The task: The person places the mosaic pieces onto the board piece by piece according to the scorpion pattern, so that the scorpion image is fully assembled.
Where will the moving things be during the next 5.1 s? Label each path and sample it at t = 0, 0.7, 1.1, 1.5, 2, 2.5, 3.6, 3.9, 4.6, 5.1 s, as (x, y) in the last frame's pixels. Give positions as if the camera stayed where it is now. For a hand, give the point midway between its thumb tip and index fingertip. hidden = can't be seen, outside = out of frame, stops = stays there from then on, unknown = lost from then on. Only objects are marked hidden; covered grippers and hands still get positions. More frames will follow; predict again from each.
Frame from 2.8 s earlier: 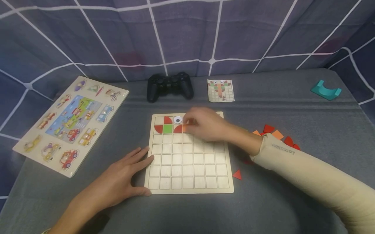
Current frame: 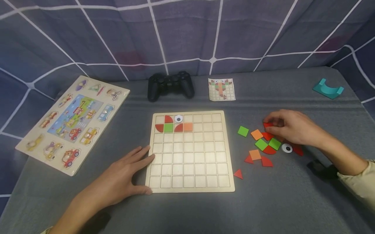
red quarter-circle tile: (268, 125) (266, 126) (265, 126) (264, 126) (247, 125) (214, 128) (197, 128) stops
right hand: (266, 127) (265, 127) (264, 127) (263, 128) (246, 127) (212, 131) (194, 129) (193, 128) (202, 128) (235, 130)

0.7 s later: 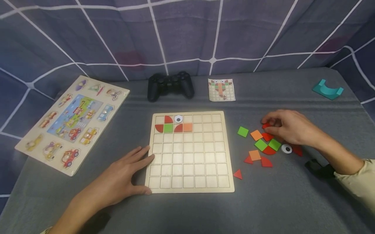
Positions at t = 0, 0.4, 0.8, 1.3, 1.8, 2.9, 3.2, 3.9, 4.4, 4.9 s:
red quarter-circle tile: (266, 127) (265, 126) (264, 126) (247, 125) (213, 128) (197, 128) stops
right hand: (265, 128) (264, 127) (263, 128) (246, 128) (212, 131) (193, 129) (193, 129) (202, 128) (235, 130) (266, 134)

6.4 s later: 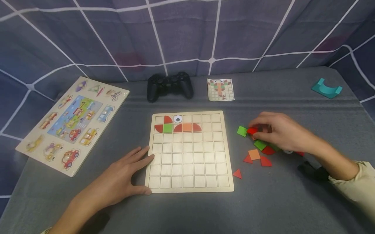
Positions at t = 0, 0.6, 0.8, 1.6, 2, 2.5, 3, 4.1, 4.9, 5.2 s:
red quarter-circle tile: (253, 131) (210, 120) (207, 119) stops
round white eye tile: (288, 151) (288, 151) (288, 151) (288, 151) (288, 151) (288, 151) (288, 151) (289, 150) (255, 135) (223, 127)
right hand: (251, 134) (209, 121) (206, 120) (206, 120) (205, 121) (208, 120) (237, 125) (288, 153) (253, 140) (221, 131)

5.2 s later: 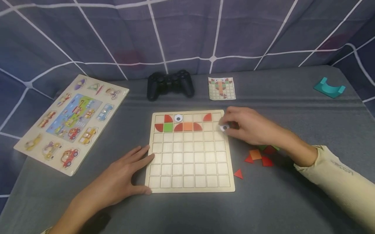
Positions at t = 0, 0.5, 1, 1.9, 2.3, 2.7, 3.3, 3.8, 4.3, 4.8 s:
round white eye tile: (224, 127) (200, 117) stops
green square tile: (261, 144) (261, 144) (261, 144) (261, 144) (261, 144) (261, 144) (262, 144) (264, 146) (260, 140) (223, 130)
right hand: (222, 131) (197, 118) (194, 119) (212, 122) (233, 131) (260, 141) (260, 149) (261, 152) (256, 143) (221, 130)

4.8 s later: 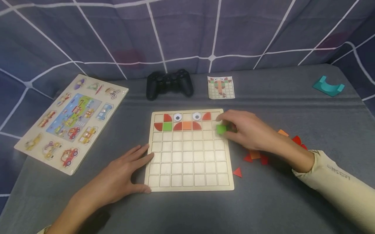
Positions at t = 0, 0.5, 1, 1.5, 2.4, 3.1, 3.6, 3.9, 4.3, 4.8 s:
green square tile: (221, 129) (208, 125) stops
right hand: (220, 129) (206, 125) (206, 125) (206, 126) (207, 127) (250, 140) (262, 165) (264, 166) (264, 164) (270, 167)

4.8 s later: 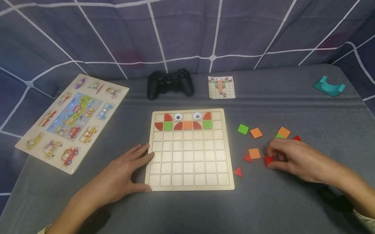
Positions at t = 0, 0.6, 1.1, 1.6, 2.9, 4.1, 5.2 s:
red quarter-circle tile: (269, 161) (261, 156) (229, 130) (217, 123) stops
right hand: (270, 167) (261, 158) (229, 133) (216, 122) (217, 122) (240, 125) (278, 143)

